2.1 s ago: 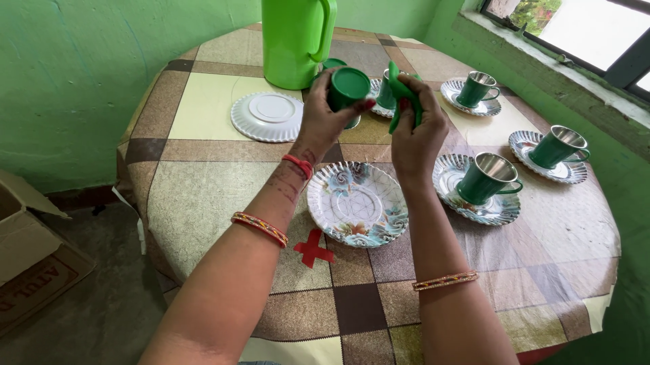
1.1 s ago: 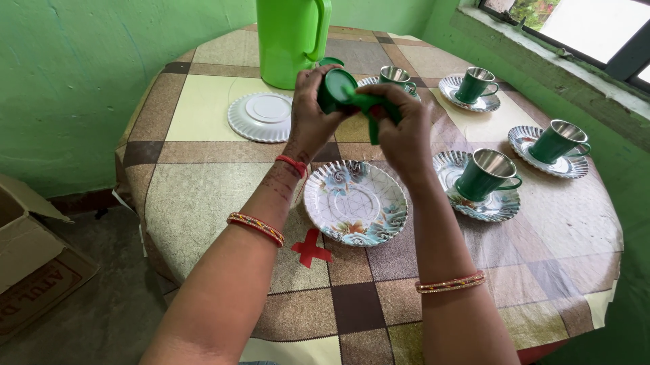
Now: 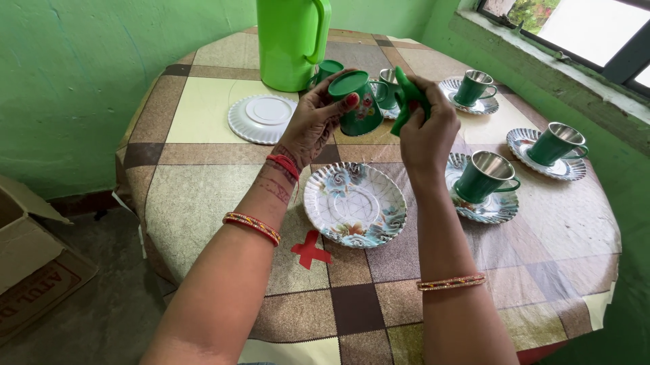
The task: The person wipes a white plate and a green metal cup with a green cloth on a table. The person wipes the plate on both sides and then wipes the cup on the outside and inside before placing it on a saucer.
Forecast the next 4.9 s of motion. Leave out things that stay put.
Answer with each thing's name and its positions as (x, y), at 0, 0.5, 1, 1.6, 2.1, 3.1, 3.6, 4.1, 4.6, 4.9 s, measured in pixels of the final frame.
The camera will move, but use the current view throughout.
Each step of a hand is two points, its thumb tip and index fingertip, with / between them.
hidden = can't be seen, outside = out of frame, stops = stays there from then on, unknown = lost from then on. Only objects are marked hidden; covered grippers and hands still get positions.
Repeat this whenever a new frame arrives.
green metal cup: (356, 103) (335, 84) (332, 88) (331, 101) (342, 108) (330, 102) (330, 89) (341, 94) (345, 97) (338, 99)
green cloth: (408, 98) (358, 88) (365, 95) (380, 125) (365, 106) (352, 107) (357, 100) (385, 90) (365, 118) (348, 93)
left hand: (351, 102)/(352, 74) (324, 83)/(332, 69) (314, 78)/(325, 68) (319, 76)/(333, 79) (331, 80)/(346, 89) (310, 69)/(329, 77) (310, 70)/(324, 71) (315, 74)/(331, 71) (318, 74)/(335, 69) (323, 72)/(340, 74)
right hand: (422, 110)/(412, 77) (362, 113)/(341, 100) (373, 114)/(354, 103) (385, 123)/(375, 102) (369, 119)/(355, 102) (366, 124)/(341, 111) (369, 116)/(344, 107) (389, 95)/(390, 68) (372, 102)/(368, 79) (356, 107)/(350, 77)

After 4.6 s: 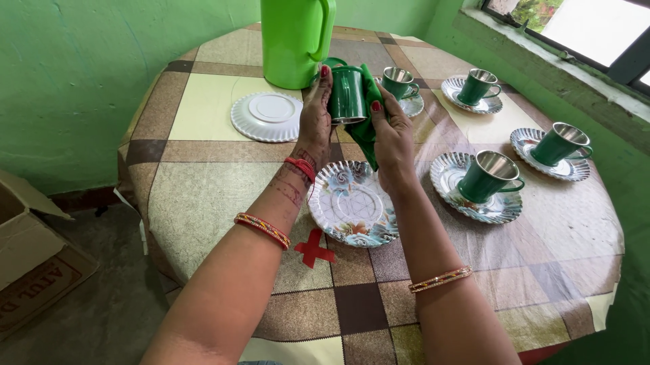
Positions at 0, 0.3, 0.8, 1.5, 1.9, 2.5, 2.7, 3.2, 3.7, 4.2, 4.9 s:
green metal cup: (347, 95) (340, 97) (341, 96) (342, 98) (347, 108) (333, 94) (342, 101) (343, 98) (334, 92) (340, 94) (336, 98)
green cloth: (368, 117) (351, 91) (362, 97) (384, 92) (375, 101) (376, 113) (368, 107) (370, 109) (366, 96) (381, 90) (348, 89)
left hand: (321, 71)/(338, 66) (325, 70)/(342, 71) (328, 70)/(340, 72) (326, 72)/(338, 70) (346, 80)/(345, 68) (312, 67)/(324, 69) (325, 70)/(339, 70) (326, 68)/(342, 67) (306, 68)/(322, 65) (309, 70)/(333, 72) (323, 71)/(336, 68)
right hand: (375, 100)/(371, 77) (359, 105)/(353, 75) (364, 110)/(357, 87) (391, 99)/(380, 77) (388, 114)/(370, 91) (382, 116)/(365, 97) (372, 116)/(364, 98) (373, 122)/(361, 101) (372, 109)/(361, 98) (382, 91)/(382, 73) (351, 105)/(345, 74)

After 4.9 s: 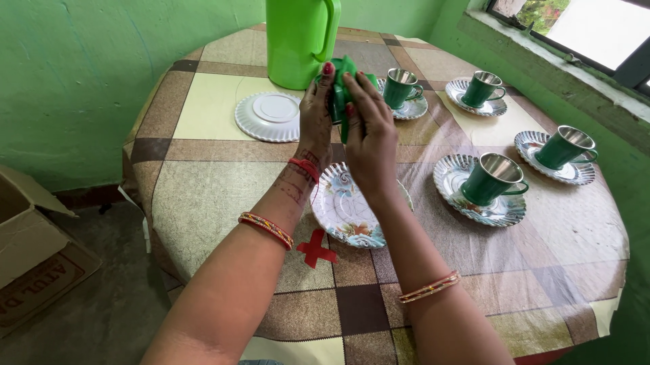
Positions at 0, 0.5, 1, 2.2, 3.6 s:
green metal cup: (338, 98) (345, 99) (349, 106) (348, 106) (363, 107)
green cloth: (349, 89) (365, 119) (365, 92) (368, 103) (387, 107)
left hand: (325, 72)/(338, 68) (326, 73)/(341, 70) (347, 79)/(361, 76) (343, 85)/(348, 88) (351, 84)/(354, 86)
right hand: (352, 105)/(346, 75) (374, 105)/(370, 84) (359, 110)/(354, 80) (360, 108)/(377, 82) (384, 103)/(391, 79)

